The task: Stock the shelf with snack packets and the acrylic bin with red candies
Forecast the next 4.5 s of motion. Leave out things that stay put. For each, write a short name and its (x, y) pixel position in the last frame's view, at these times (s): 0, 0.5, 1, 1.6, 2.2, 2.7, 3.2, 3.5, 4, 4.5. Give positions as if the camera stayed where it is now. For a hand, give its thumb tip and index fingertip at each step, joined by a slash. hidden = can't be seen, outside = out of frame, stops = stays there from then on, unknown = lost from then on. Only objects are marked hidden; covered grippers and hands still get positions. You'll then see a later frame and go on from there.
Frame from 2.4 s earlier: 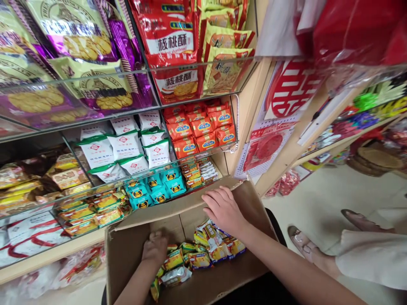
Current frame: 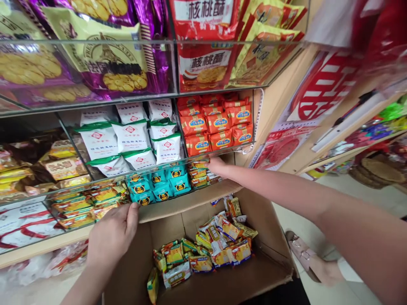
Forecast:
yellow-green snack packet: hidden hidden hidden hidden (210, 242) (206, 247) (194, 234) (209, 178) hidden hidden
left hand: (138, 206)/(135, 214) (138, 207)/(136, 217) (137, 207)/(135, 219) (174, 260)/(181, 245) (195, 228)/(196, 234) (191, 233)/(186, 231) (178, 252)/(180, 235) (139, 208)/(138, 203) (134, 206)/(131, 220) (135, 207)/(133, 218)

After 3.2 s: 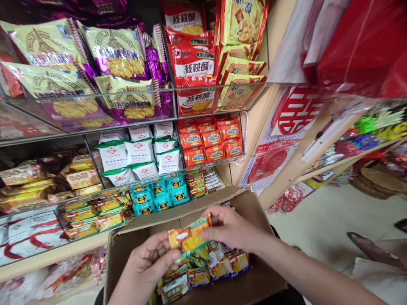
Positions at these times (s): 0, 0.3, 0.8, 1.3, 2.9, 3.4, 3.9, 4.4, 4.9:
yellow-green snack packet: (190, 236) (206, 188) hidden hidden hidden hidden hidden hidden hidden
yellow-green snack packet: hidden (157, 274) (157, 274) (157, 274) hidden (197, 260) (196, 244) (195, 248) (201, 249)
left hand: (176, 251)/(178, 237) (144, 214)/(142, 210) (139, 214)/(135, 227) (139, 214)/(136, 225) unknown
right hand: (201, 232)/(203, 224) (210, 189)/(210, 183) (197, 173)/(197, 174) (192, 175)/(192, 174) (219, 190)/(219, 193) (208, 234)/(209, 242) (215, 245)/(212, 241) (213, 265)/(212, 254) (211, 251)/(208, 228)

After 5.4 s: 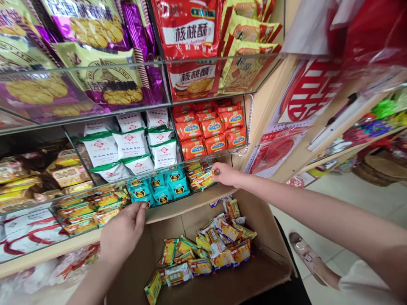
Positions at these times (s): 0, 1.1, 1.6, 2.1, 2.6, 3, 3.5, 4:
yellow-green snack packet: (205, 180) (196, 173) hidden hidden hidden hidden hidden hidden
yellow-green snack packet: (169, 252) (169, 252) (173, 246) (177, 239) (211, 239) (213, 245) (223, 253) (232, 256)
left hand: (143, 207)/(142, 209) (142, 209)/(140, 214) (171, 254)/(177, 241) (181, 241)/(175, 233) (209, 241)/(205, 240) (212, 243)/(207, 242) (223, 254)/(213, 242) (239, 259)/(223, 238)
right hand: (212, 179)/(210, 173) (197, 174)/(201, 169) (218, 208)/(218, 198) (215, 217)/(213, 205) (221, 217)/(224, 232) (224, 223)/(223, 235) (234, 256)/(234, 256) (241, 267)/(238, 258)

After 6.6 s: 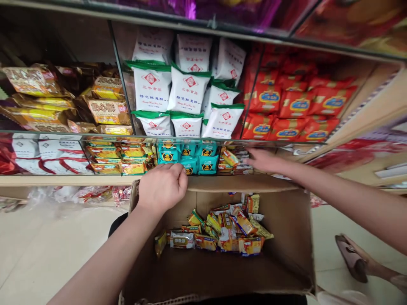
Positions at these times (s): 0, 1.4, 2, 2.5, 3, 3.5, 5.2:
yellow-green snack packet: (196, 219) (196, 219) (196, 219) (196, 219) (207, 224) (224, 232) hidden
left hand: (184, 172)/(180, 176) (184, 173)/(179, 178) (184, 174)/(179, 179) (184, 173)/(178, 178) (189, 173)/(181, 178) (207, 233)/(197, 211) (180, 173)/(178, 174)

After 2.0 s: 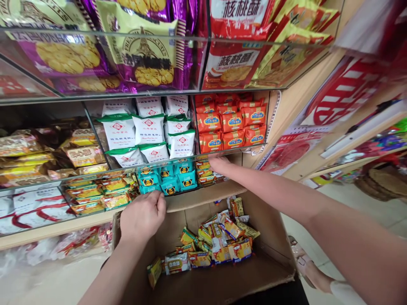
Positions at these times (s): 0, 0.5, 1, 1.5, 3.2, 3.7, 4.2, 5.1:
yellow-green snack packet: (188, 236) (188, 236) (195, 238) (205, 240) hidden hidden hidden hidden
yellow-green snack packet: (155, 272) (155, 272) (155, 272) (155, 272) (155, 272) (155, 272) (155, 272) (173, 260)
left hand: (162, 195)/(160, 201) (162, 195)/(159, 200) (166, 194)/(162, 200) (187, 244)/(179, 227) (159, 195)/(159, 197) (159, 194)/(159, 194) (159, 193)/(157, 196) (173, 265)/(179, 245)
right hand: (211, 168)/(209, 164) (202, 207)/(204, 208) (183, 238)/(182, 240) (217, 226)/(218, 230) unknown

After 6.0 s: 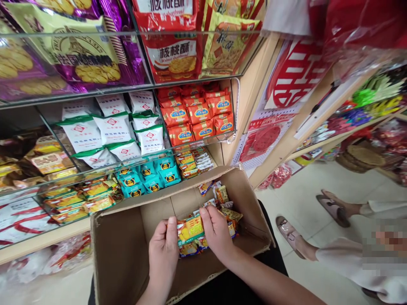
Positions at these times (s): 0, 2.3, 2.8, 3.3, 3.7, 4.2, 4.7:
left hand: (176, 220)/(179, 232) (131, 198)/(130, 203) (131, 197)/(132, 200) (131, 197)/(129, 204) (142, 214)/(148, 207) (176, 252)/(177, 235) (172, 251)/(179, 240)

